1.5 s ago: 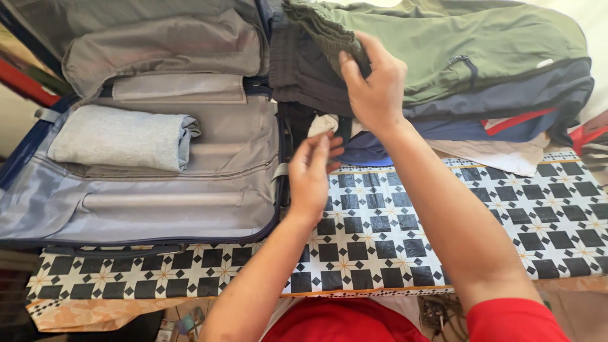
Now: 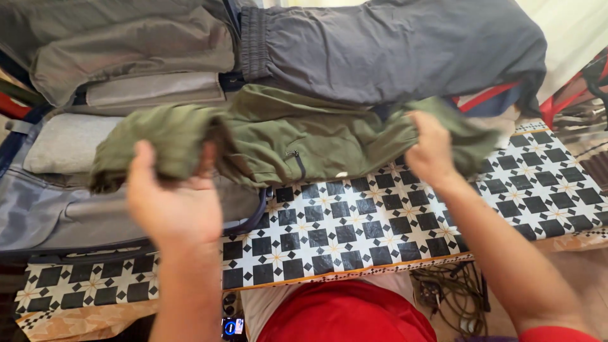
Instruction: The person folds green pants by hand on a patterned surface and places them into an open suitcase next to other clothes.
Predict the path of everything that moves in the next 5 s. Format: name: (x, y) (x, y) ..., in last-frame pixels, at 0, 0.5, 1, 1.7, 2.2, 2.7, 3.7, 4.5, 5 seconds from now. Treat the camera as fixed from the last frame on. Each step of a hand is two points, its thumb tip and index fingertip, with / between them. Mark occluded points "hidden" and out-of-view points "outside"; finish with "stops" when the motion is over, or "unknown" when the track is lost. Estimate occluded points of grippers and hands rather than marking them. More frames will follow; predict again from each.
olive green pants: (304, 141) (313, 118) (349, 149) (378, 164) (382, 171) (377, 176) (375, 176) (370, 180) (370, 184)
left hand: (138, 150)/(147, 133) (378, 97)/(373, 83) (425, 144)/(431, 153) (380, 85)/(380, 78) (395, 106)/(395, 97) (379, 121)/(378, 108) (367, 118)/(363, 113) (368, 122)/(366, 117) (368, 122)/(365, 117)
right hand: (407, 130)/(403, 114) (326, 223)/(314, 204) (436, 133)/(426, 115) (446, 174)/(428, 158) (430, 149)/(444, 128) (421, 150)/(431, 128) (425, 135)/(428, 127) (420, 145)/(423, 137) (413, 147)/(418, 140)

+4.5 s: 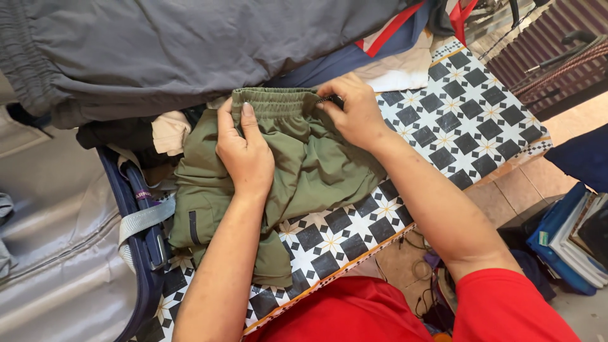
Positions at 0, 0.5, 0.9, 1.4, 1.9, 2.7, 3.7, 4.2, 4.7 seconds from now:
left hand: (247, 106)/(243, 96) (247, 106)/(242, 97) (247, 105)/(242, 96) (247, 106)/(242, 96) (246, 79)/(238, 62) (233, 107)/(227, 96) (234, 105)/(229, 96) (231, 88)/(219, 79) (232, 58)/(223, 60)
right hand: (322, 104)/(322, 93) (316, 109)/(318, 96) (311, 110)/(318, 91) (313, 108)/(318, 90) (318, 114)/(315, 99) (320, 120)/(312, 102) (315, 121)/(319, 102) (330, 127)/(319, 88) (330, 113)/(324, 82)

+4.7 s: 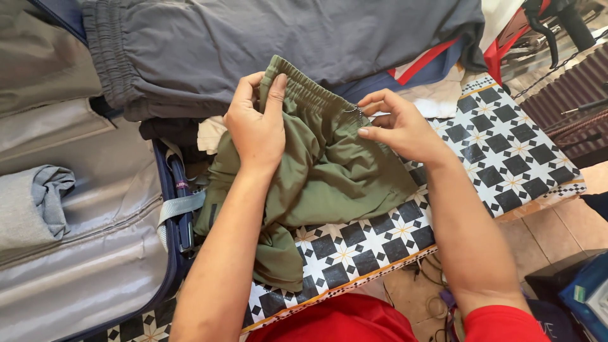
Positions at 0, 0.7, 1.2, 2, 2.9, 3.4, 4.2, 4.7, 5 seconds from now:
olive green pants: (306, 173) (305, 173) (308, 176) (307, 174) (330, 164) (361, 176) (345, 169) (361, 162) (369, 162)
left hand: (282, 77)/(274, 78) (292, 77)/(282, 74) (295, 77)/(289, 68) (287, 68)/(284, 70) (324, 192)/(293, 130) (234, 218)/(234, 203) (261, 154)/(246, 136) (357, 207)/(344, 142) (353, 190)/(337, 181)
right hand: (361, 134)/(359, 105) (352, 133)/(358, 119) (357, 132)/(356, 123) (365, 120)/(368, 120) (407, 64)/(413, 69) (480, 75)/(497, 84) (450, 87)/(466, 90) (482, 142)/(511, 126) (464, 177)/(495, 146)

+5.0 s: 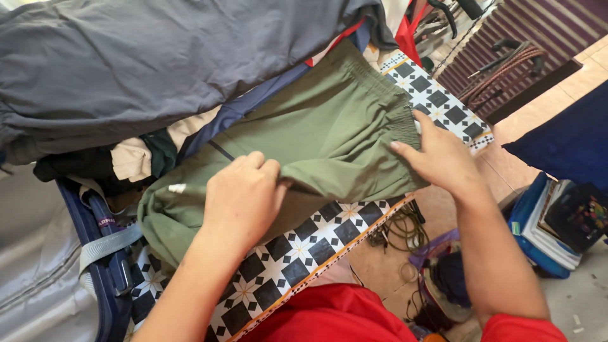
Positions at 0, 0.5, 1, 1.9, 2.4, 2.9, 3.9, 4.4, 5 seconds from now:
olive green pants: (304, 152) (311, 181) (337, 170) (335, 174) (333, 174) (334, 169) (307, 191) (318, 200) (306, 199)
left hand: (289, 184)/(271, 178) (364, 298)/(359, 256) (357, 204)/(339, 147) (359, 203)/(335, 149) (357, 202)/(334, 150) (356, 201)/(333, 150) (254, 204)/(218, 167) (205, 203)/(195, 178) (199, 266)/(186, 236)
right hand: (396, 147)/(417, 112) (435, 119)/(438, 91) (406, 107)/(421, 92) (414, 101)/(429, 87) (410, 109)/(418, 89) (416, 103)/(420, 98) (359, 85)/(360, 64) (212, 167)/(212, 161) (219, 139)/(236, 128)

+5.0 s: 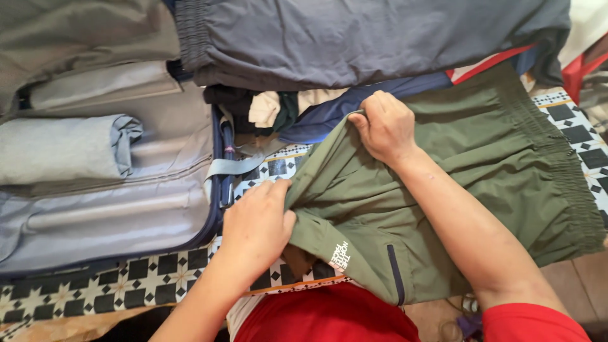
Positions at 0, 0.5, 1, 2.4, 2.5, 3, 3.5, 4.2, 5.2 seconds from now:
olive green pants: (404, 199) (395, 195) (376, 197) (302, 163) (307, 168) (337, 190) (334, 193) (335, 195) (280, 206)
left hand: (289, 211)/(289, 182) (266, 140)/(277, 145) (191, 212)/(183, 206) (55, 126)/(44, 113) (80, 129)/(72, 118) (233, 195)/(223, 180) (294, 229)/(272, 217) (251, 246)/(253, 222) (124, 281)/(128, 262)
right hand: (346, 114)/(364, 111) (359, 113)/(371, 107) (368, 101)/(376, 99) (356, 91)/(367, 93) (354, 91)/(366, 91) (359, 119)/(360, 94) (432, 127)/(443, 102) (446, 124)/(462, 93) (248, 196)/(270, 186)

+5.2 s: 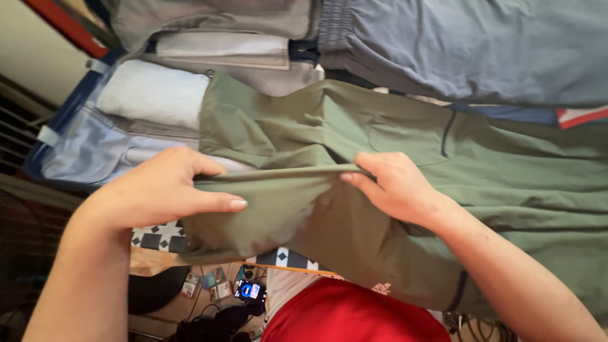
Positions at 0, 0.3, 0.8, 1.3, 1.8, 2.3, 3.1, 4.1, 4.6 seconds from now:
olive green pants: (380, 195) (361, 198) (358, 189) (360, 187) (371, 183) (380, 195) (402, 187) (423, 190) (434, 186)
left hand: (239, 206)/(237, 194) (189, 185)/(208, 168) (165, 140)/(160, 136) (173, 100)/(164, 89) (333, 151)/(319, 119) (524, 210)/(512, 188) (521, 257)/(543, 209) (524, 238)/(519, 177) (524, 240)/(520, 183)
right hand: (346, 176)/(368, 175) (340, 178)/(363, 175) (360, 173)/(365, 162) (362, 156)/(379, 165) (396, 171)/(402, 157) (565, 171)/(589, 149) (596, 177)/outside outside outside

